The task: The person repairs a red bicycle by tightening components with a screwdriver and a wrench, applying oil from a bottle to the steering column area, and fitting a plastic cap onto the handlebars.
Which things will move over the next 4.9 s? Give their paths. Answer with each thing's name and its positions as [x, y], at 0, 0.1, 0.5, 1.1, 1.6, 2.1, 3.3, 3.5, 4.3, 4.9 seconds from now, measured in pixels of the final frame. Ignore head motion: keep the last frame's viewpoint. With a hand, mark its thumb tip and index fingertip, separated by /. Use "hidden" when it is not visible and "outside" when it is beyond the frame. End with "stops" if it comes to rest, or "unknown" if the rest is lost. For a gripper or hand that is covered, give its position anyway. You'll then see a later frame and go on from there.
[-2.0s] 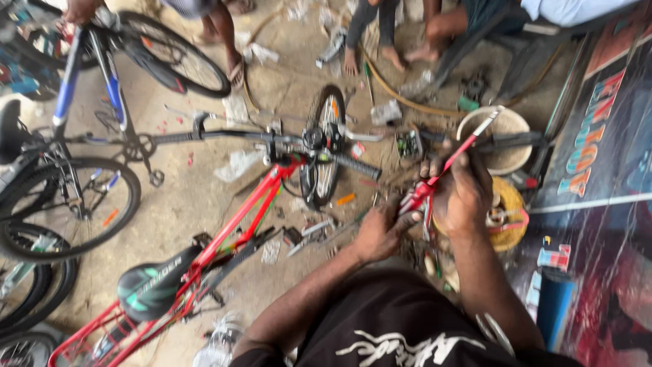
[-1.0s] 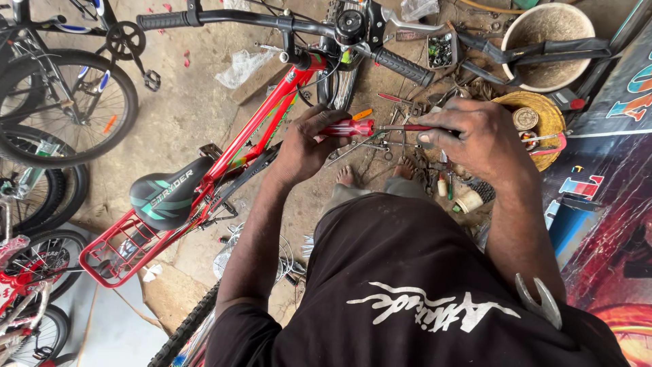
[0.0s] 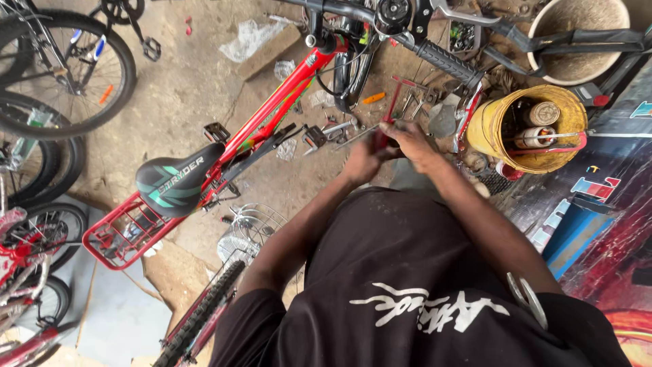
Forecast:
red-handled screwdriver: [387, 120] [389, 122] [382, 85] [376, 80] [375, 74] [374, 77] [376, 66] [373, 64] [378, 68] [428, 126]
large double-ended steel wrench: [528, 301] [528, 296] [566, 246] [574, 223] [574, 228] [566, 226] [578, 212] [573, 209] [584, 214] [551, 256]
red bicycle: [255, 127] [255, 127] [261, 124] [261, 117] [258, 118] [259, 114] [263, 123] [259, 120] [259, 115] [265, 114]
left hand: [389, 151]/[383, 144] [396, 159]/[392, 147] [333, 57]/[317, 52] [329, 49]/[317, 46] [330, 53]/[318, 45] [297, 17]/[320, 42] [293, 32]/[301, 43] [296, 36]/[303, 45] [299, 29]/[309, 38] [312, 72]/[312, 86]
right hand: [383, 127]/[378, 132] [391, 124]/[385, 127] [400, 105]/[398, 94] [396, 94]/[392, 92] [395, 95]/[400, 90] [393, 92]/[386, 89] [394, 76]/[397, 65] [401, 62]/[399, 62] [394, 77]/[395, 79] [430, 134]/[433, 136]

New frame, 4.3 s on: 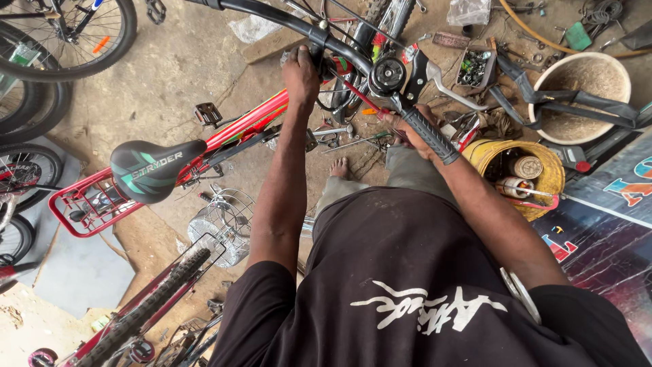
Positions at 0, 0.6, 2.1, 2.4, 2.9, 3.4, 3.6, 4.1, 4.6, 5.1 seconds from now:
red-handled screwdriver: [371, 104] [412, 160] [417, 154] stops
large double-ended steel wrench: [521, 295] [492, 311] [488, 344] [474, 338] [439, 364] [439, 268] [429, 215] [402, 189] [405, 183] [376, 149]
left hand: [301, 47]/[310, 56] [305, 93]/[304, 105] [323, 84]/[299, 63] [371, 166]/[378, 148] outside [416, 227]/[428, 222] [395, 146]/[405, 172] [369, 153]/[357, 133] [383, 176]/[378, 172] [364, 162]/[362, 164]
right hand: [383, 118]/[385, 119] [413, 168]/[416, 170] [428, 180]/[427, 178] [418, 162]/[417, 161] [389, 147]/[386, 147] [429, 199]/[408, 210] [443, 214]/[423, 222] [402, 195]/[392, 191] [392, 177]/[384, 185] [366, 157]/[364, 155]

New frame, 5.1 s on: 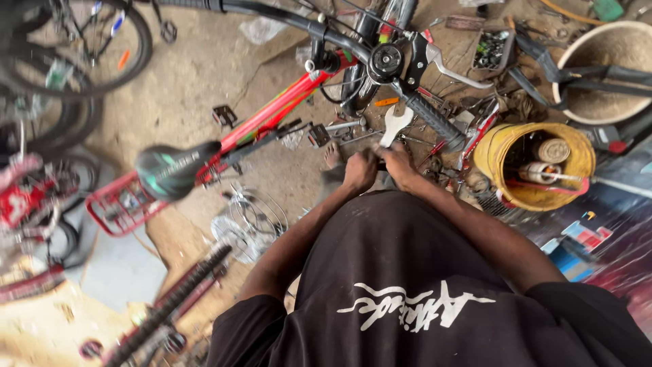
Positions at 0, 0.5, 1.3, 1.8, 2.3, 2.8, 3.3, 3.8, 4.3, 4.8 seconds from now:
large double-ended steel wrench: [388, 138] [377, 131] [360, 98] [351, 81] [351, 84] [350, 101] [347, 92] [350, 114] [361, 102] [437, 191]
red bicycle: [260, 120] [252, 118] [258, 109] [255, 106] [252, 104] [254, 110] [254, 111] [270, 99] [273, 105] [240, 123]
left hand: [376, 151]/[374, 154] [336, 92]/[317, 76] [335, 77]/[328, 58] [353, 128]/[350, 110] [466, 165]/[452, 136] [436, 189]/[437, 163] [420, 199]/[413, 182] [420, 193]/[413, 182] [435, 169]/[433, 158] [442, 118]/[455, 78]
right hand: [378, 146]/[377, 144] [375, 120]/[377, 114] [366, 103]/[364, 97] [359, 89]/[363, 85] [355, 96]/[361, 82] [350, 106]/[348, 112] [357, 104]/[361, 103] [343, 115]/[349, 112] [397, 140]/[396, 139] [428, 183]/[431, 183]

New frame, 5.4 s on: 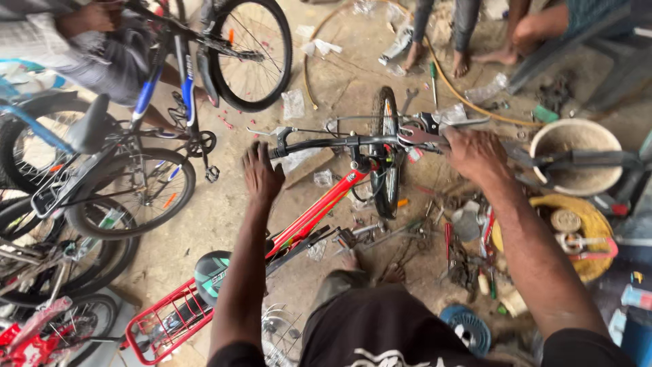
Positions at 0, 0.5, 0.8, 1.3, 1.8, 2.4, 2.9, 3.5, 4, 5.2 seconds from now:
large double-ended steel wrench: [430, 140] [424, 267] [404, 278] [436, 119] [473, 226] [419, 274] [419, 247] [431, 240] [468, 263] [447, 198]
red bicycle: [306, 219] [309, 208] [304, 206] [298, 198] [302, 208] [297, 223] [295, 212] [296, 210] [312, 198] [324, 227]
left hand: [277, 163]/[267, 143] [352, 95]/[372, 78] [375, 93]/[385, 84] [281, 179]/[277, 177] [304, 121]/[304, 114] [307, 104]/[301, 101] [300, 102]/[297, 102] [301, 103]/[298, 103] [421, 215]/[417, 204] [403, 189]/[427, 178]
right hand: [447, 144]/[452, 139] [385, 284]/[393, 272] [375, 279]/[392, 280] [458, 130]/[454, 100] [466, 241]/[488, 234] [422, 284]/[439, 279] [421, 254]/[433, 241] [428, 238]/[437, 251] [451, 251]/[475, 266] [450, 206]/[459, 203]

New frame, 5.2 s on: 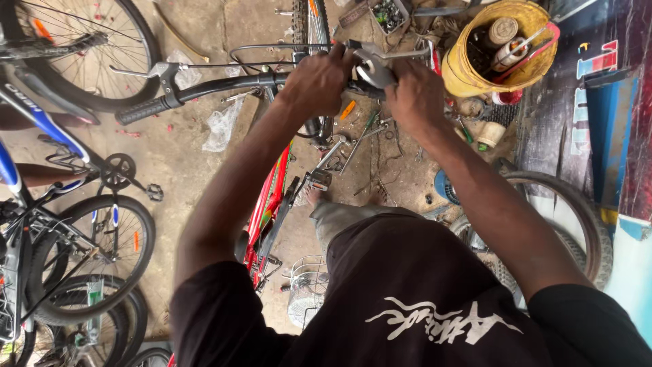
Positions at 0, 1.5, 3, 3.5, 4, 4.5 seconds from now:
large double-ended steel wrench: [379, 74] [372, 99] [482, 100] [482, 142] [458, 131] [445, 121]
red bicycle: [275, 183] [287, 188] [277, 166] [302, 164] [300, 167] [290, 175]
left hand: [331, 93]/[348, 66] [332, 108]/[328, 61] [352, 113]/[385, 102] [352, 116]/[393, 93] [354, 126]/[391, 112] [348, 133]/[369, 124]
right hand: [387, 82]/[394, 72] [385, 99]/[386, 89] [500, 63]/[480, 76] [471, 132]/[467, 136] [460, 133]/[456, 136] [439, 128]/[437, 123]

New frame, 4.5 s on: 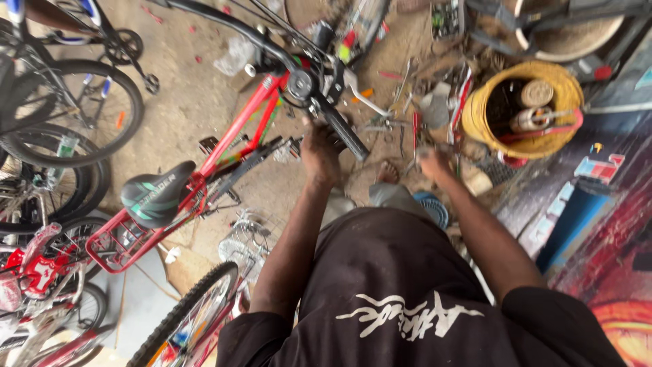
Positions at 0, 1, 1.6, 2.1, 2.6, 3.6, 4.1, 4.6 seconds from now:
red bicycle: [236, 131] [190, 147] [204, 147] [216, 141] [244, 137] [229, 132] [220, 141] [215, 140]
left hand: [303, 119]/[331, 120] [328, 87]/[319, 70] [305, 133]/[297, 141] [313, 98]/[295, 66] [330, 86]/[323, 57] [317, 94]/[316, 62] [321, 87]/[310, 57] [319, 93]/[314, 61]
right hand: [415, 154]/[417, 149] [408, 134]/[405, 132] [386, 93]/[388, 87] [390, 106]/[391, 102] [358, 145]/[362, 141] [328, 129]/[333, 107] [325, 132]/[331, 113] [332, 135]/[336, 114]

